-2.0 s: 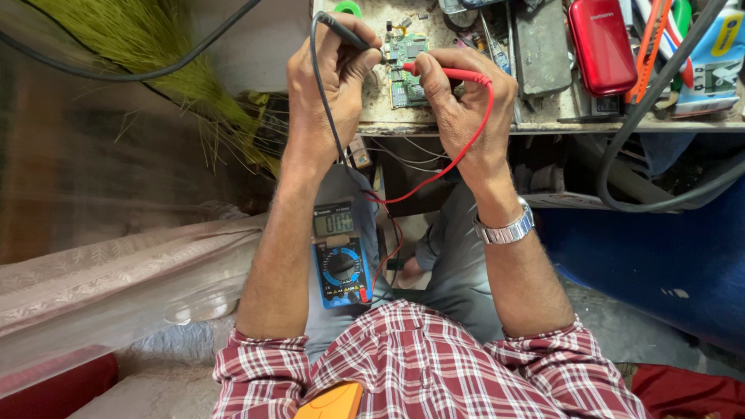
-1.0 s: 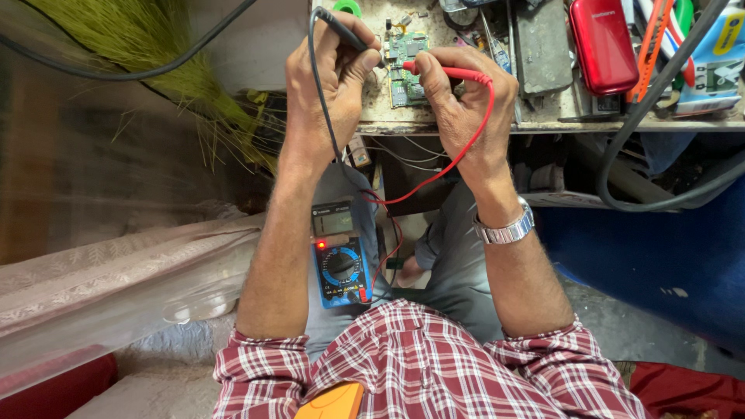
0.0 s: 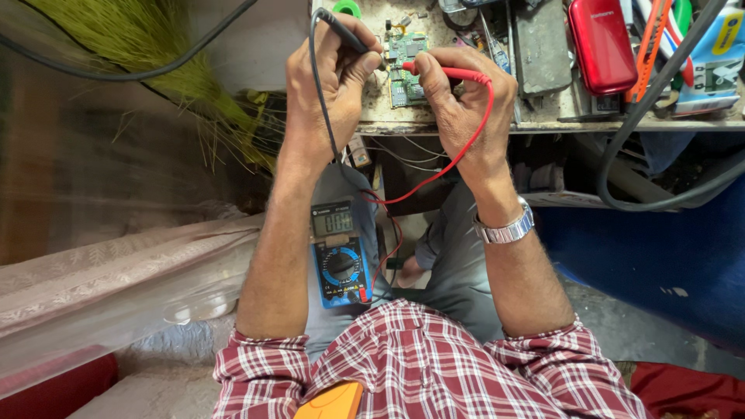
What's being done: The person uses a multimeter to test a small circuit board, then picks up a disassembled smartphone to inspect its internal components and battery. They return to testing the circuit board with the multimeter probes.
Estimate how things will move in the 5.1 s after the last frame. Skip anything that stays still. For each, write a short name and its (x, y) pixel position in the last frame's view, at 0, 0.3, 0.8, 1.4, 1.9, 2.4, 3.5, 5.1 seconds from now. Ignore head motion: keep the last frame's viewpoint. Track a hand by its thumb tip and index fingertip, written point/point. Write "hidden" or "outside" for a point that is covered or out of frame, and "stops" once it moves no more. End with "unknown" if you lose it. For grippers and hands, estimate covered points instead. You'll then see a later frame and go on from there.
red multimeter probe: (447, 72) (447, 73) (451, 71) (450, 71) (450, 71) (449, 70) (473, 190) (488, 261)
black multimeter probe: (349, 36) (349, 36) (349, 36) (349, 36) (346, 34) (344, 33) (346, 112) hidden
left hand: (378, 55)/(368, 41) (378, 56)/(369, 41) (378, 56)/(368, 42) (378, 55)/(370, 41) (376, 55)/(366, 41) (375, 52)/(366, 40) (387, 95)/(384, 84) (361, 271)/(346, 269)
right hand: (418, 60)/(421, 62) (418, 60)/(421, 62) (421, 58)/(422, 58) (421, 58)/(422, 59) (422, 56)/(421, 58) (420, 58)/(422, 57) (446, 192)/(452, 185) (740, 321)/(717, 314)

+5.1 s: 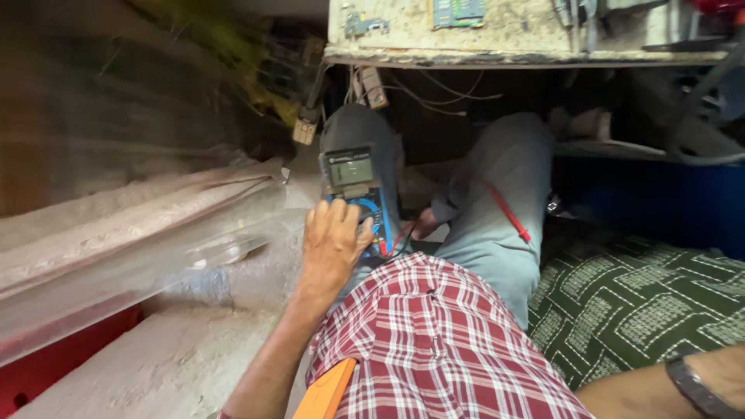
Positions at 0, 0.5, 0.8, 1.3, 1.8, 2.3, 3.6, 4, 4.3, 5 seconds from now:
disassembled smartphone: hidden hidden outside (465, 184) (443, 180) (451, 189) (458, 205) (456, 204) (446, 199) (421, 190)
left hand: (371, 223)/(356, 220) (369, 224)/(352, 216) (374, 217)/(354, 197) (445, 224)/(445, 182) (401, 173)/(419, 168) (425, 202)/(431, 181) (454, 220)/(459, 181) (455, 220)/(457, 179) (447, 214)/(445, 179) (428, 163)/(432, 159)
right hand: outside outside outside/(743, 256) (462, 209)/(474, 151) (544, 174)/(546, 122) (481, 164)/(486, 163) (461, 107)/(479, 138) (448, 100)/(467, 127) (493, 110)/(478, 138) (444, 194)/(441, 195)

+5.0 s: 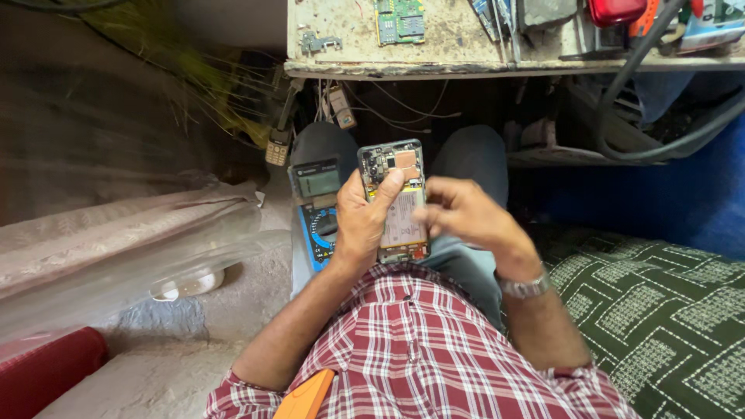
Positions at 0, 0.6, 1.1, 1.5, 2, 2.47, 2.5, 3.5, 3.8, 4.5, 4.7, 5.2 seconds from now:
disassembled smartphone: (395, 201) (401, 209) (402, 210) (393, 199) (378, 199) (365, 196) (364, 196) (363, 201) (361, 200) (390, 204) (392, 207) (390, 214)
left hand: (398, 175)/(402, 171) (343, 143)/(400, 134) (341, 144)/(400, 132) (275, 166)/(287, 138) (383, 180)/(386, 169) (366, 172)/(371, 160) (366, 171)/(370, 160) (369, 184)/(365, 154) (368, 192)/(365, 144) (342, 174)/(337, 143) (342, 179)/(340, 150) (340, 179)/(343, 150)
right hand: (416, 205)/(414, 206) (402, 233)/(396, 229) (401, 235)/(394, 229) (403, 228)/(392, 220) (406, 220)/(398, 220) (419, 229)/(416, 221) (417, 234)/(414, 225) (414, 207)/(413, 192) (380, 216)/(384, 173) (441, 203)/(365, 205) (445, 194)/(366, 197) (434, 202)/(363, 210)

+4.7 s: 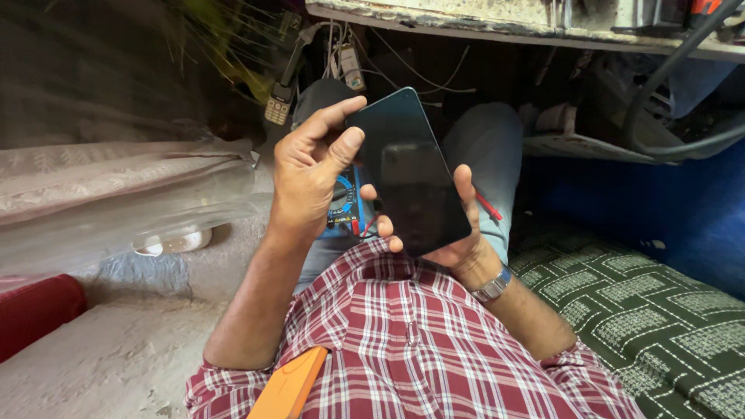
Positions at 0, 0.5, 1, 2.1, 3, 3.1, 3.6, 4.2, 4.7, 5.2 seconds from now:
left hand: (359, 135)/(360, 103) (356, 135)/(363, 104) (356, 131)/(365, 105) (352, 126)/(365, 105) (355, 125)/(368, 98) (356, 128)/(368, 101) (357, 126)/(370, 99) (357, 127)/(369, 99) (355, 125)/(367, 99) (351, 121)/(365, 96)
right hand: (466, 165)/(381, 160) (452, 172)/(376, 173) (449, 173)/(374, 176) (444, 169)/(373, 169) (448, 177)/(371, 173) (448, 179)/(372, 172) (446, 179)/(371, 172) (445, 181)/(369, 169) (448, 175)/(373, 167) (444, 174)/(369, 166)

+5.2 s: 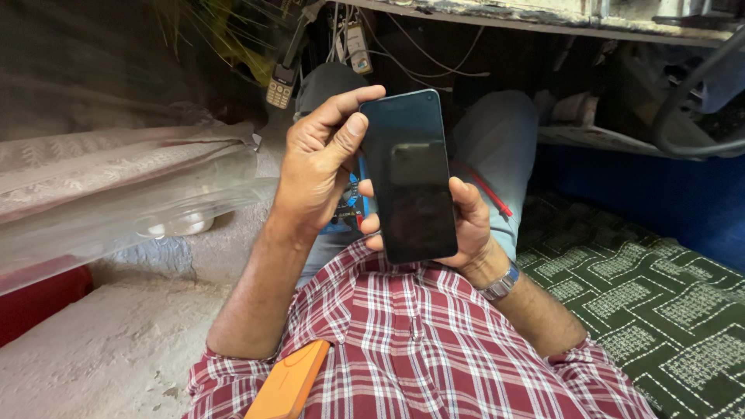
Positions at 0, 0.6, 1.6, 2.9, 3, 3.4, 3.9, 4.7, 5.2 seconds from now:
disassembled smartphone: (409, 177) (370, 161) (369, 154) (375, 149) (374, 148) (369, 151) (370, 155) (378, 156) (378, 158)
left hand: (363, 119)/(378, 92) (345, 127)/(394, 111) (367, 139)/(394, 110) (379, 131)/(407, 110) (374, 131)/(403, 107) (371, 136)/(401, 116) (372, 139)/(402, 121) (382, 162)/(402, 136) (384, 163)/(396, 139)
right hand: (458, 175)/(381, 164) (380, 204)/(403, 139) (450, 149)/(442, 144) (739, 184)/(557, 119) outside/(596, 117) outside/(641, 106) (672, 157)/(523, 110) (410, 143)/(415, 124) (406, 146)/(409, 126)

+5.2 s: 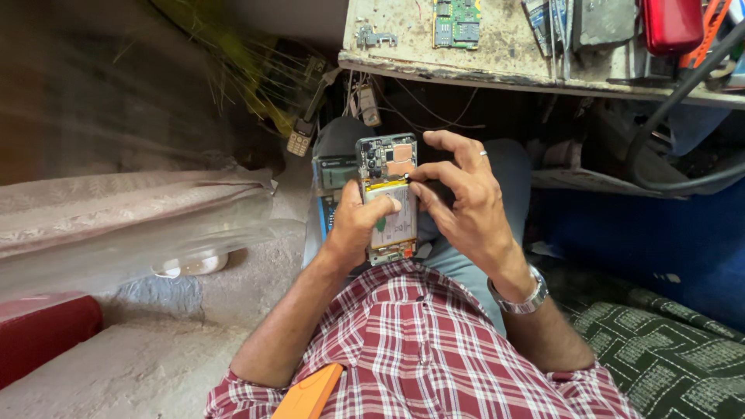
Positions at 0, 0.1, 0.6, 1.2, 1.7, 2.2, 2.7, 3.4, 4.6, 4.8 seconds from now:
disassembled smartphone: (388, 198) (388, 199) (383, 191) (384, 192) (386, 197) (374, 193) (376, 179) stops
left hand: (394, 203)/(404, 181) (393, 204)/(406, 181) (389, 195)/(402, 168) (388, 198)/(405, 171) (387, 203)/(407, 175) (375, 199)/(400, 159) (379, 187)/(401, 148) (396, 186)/(409, 161) stops
right hand: (415, 188)/(418, 172) (416, 189)/(419, 173) (411, 179)/(412, 163) (411, 181)/(412, 167) (412, 185)/(416, 170) (430, 244)/(431, 229) (418, 242)/(416, 229) (414, 241)/(412, 231) (412, 241)/(419, 225) (405, 240)/(414, 223)

